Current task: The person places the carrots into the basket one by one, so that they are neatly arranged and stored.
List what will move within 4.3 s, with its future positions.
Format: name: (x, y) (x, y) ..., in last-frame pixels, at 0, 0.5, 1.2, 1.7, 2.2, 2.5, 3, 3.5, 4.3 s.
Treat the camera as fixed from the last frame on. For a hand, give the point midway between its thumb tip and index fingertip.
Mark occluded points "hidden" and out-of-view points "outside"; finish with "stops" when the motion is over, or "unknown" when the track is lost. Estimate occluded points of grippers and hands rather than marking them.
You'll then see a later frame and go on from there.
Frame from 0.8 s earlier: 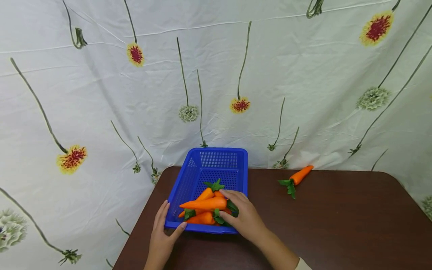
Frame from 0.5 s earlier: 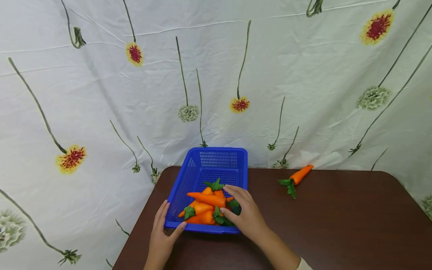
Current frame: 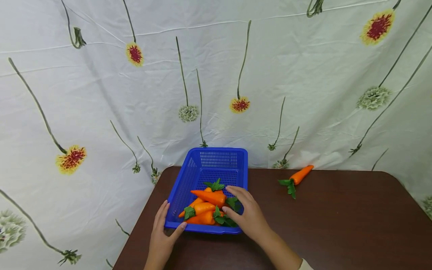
right hand: (215, 198) (231, 189) (259, 174) (278, 170) (289, 172) (291, 173) (290, 174) (292, 175) (297, 179)

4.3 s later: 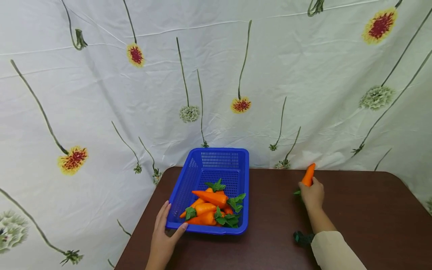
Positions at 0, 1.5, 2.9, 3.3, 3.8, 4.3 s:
orange toy carrot with green leaves: (308, 176) (294, 168) (233, 182) (217, 192) (208, 205) (211, 203)
right hand: (299, 179) (290, 174) (235, 188) (221, 195) (212, 202) (211, 201)

